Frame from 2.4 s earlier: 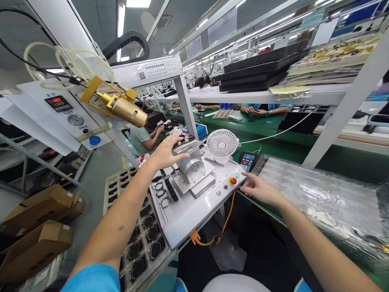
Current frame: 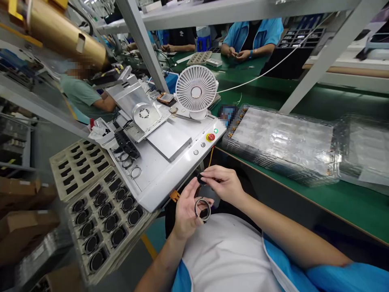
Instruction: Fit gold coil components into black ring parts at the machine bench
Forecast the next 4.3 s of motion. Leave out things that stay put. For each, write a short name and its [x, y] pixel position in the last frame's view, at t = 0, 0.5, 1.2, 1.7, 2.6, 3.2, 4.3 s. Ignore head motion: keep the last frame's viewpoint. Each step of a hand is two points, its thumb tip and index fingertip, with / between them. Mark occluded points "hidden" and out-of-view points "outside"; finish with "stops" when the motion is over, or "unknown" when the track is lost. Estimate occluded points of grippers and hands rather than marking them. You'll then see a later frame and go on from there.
black ring part: [202, 209] [192, 198] [208, 206] [207, 207] [195, 200] [196, 198] [185, 190]
black disc with gold coil: [201, 178] [193, 177] [198, 177] [206, 180] [197, 198] [197, 198] [185, 190]
left hand: [201, 222]/[196, 180] [192, 207]/[192, 180] [215, 217]/[203, 186] [213, 216]/[211, 191] [198, 212]/[188, 192] [200, 209]/[189, 191] [193, 197]/[177, 179]
right hand: [203, 178]/[200, 177] [195, 151]/[201, 153] [195, 182]/[196, 181] [202, 185]/[205, 183] [195, 202]/[203, 194] [190, 201]/[201, 196] [181, 181]/[193, 180]

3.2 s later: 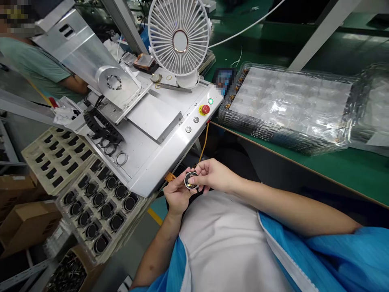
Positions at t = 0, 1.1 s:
black ring part: [191, 180] [177, 174]
black disc with gold coil: [191, 180] [177, 174]
left hand: [196, 190]/[183, 174] [188, 180]/[167, 163]
right hand: [184, 185]/[196, 177] [170, 165]/[186, 162]

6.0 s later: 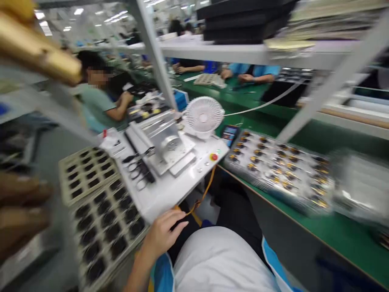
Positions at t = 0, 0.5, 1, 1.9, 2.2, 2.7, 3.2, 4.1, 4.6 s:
black ring part: [148, 108] [148, 108] [148, 108] [198, 111] [227, 154] [219, 167] [246, 192] [175, 201] [177, 201]
black ring part: hidden [89, 214] [87, 208] [159, 110] [155, 110] [148, 111] hidden hidden hidden
left hand: [184, 223]/[187, 217] [95, 214]/[91, 210] [84, 209]/[85, 212] [157, 113]/[154, 114] [159, 137]/[154, 111] [155, 210]/[156, 196] [166, 213]/[167, 203] [177, 206]/[174, 192] [179, 208]/[176, 194]

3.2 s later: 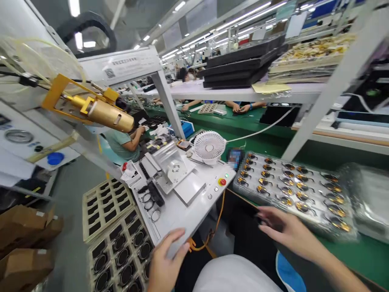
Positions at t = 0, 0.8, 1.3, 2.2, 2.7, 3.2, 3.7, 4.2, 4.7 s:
black ring part: [261, 219] [192, 231] [194, 231] [216, 237] [207, 233] [200, 239] [219, 236] [217, 239] [206, 224]
black disc with gold coil: hidden hidden hidden [215, 208] [208, 210] [192, 211] [216, 206] [218, 211] [215, 215]
left hand: [185, 244]/[184, 233] [194, 236]/[190, 221] [196, 238]/[192, 223] [216, 247]/[211, 210] [206, 239]/[206, 212] [206, 248]/[191, 215] [228, 252]/[215, 218] [222, 248]/[220, 224] [209, 235]/[202, 216]
right hand: [260, 228]/[255, 213] [244, 150]/[246, 155] unknown

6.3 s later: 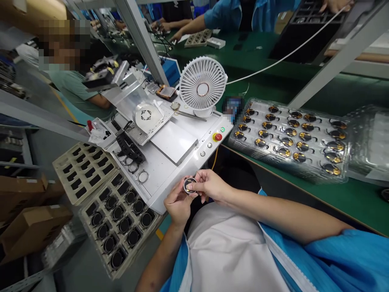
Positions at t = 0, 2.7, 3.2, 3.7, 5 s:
left hand: [196, 193]/[184, 181] outside [96, 189]/[102, 195] [109, 204]/[115, 201] [151, 123]/[129, 86]

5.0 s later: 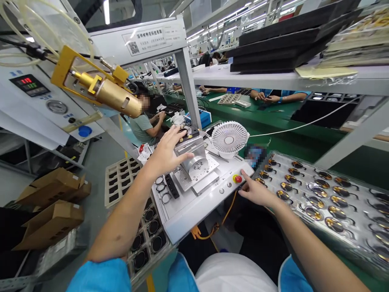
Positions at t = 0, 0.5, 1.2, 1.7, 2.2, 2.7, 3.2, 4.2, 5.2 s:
black ring part: hidden [244, 196] [220, 226] [216, 227] [224, 234] [213, 239] [231, 242] [216, 219] [216, 223]
black disc with gold coil: hidden hidden [269, 164] [274, 164] [229, 212] [206, 204] [230, 207] [224, 214] [216, 223]
left hand: [195, 158]/[186, 133] [220, 225]/[219, 215] [223, 232]/[219, 215] [218, 234]/[216, 218] [225, 248]/[228, 215] [219, 253]/[206, 208] [235, 256]/[231, 216] [218, 231]/[213, 209] [219, 235]/[210, 213]
right hand: [240, 190]/[240, 171] [237, 204]/[236, 184] [264, 157]/[267, 155] [265, 167]/[262, 164] [232, 215]/[234, 220] [214, 176]/[223, 178] [225, 204]/[224, 202] [221, 214]/[227, 218] [210, 224]/[221, 220]

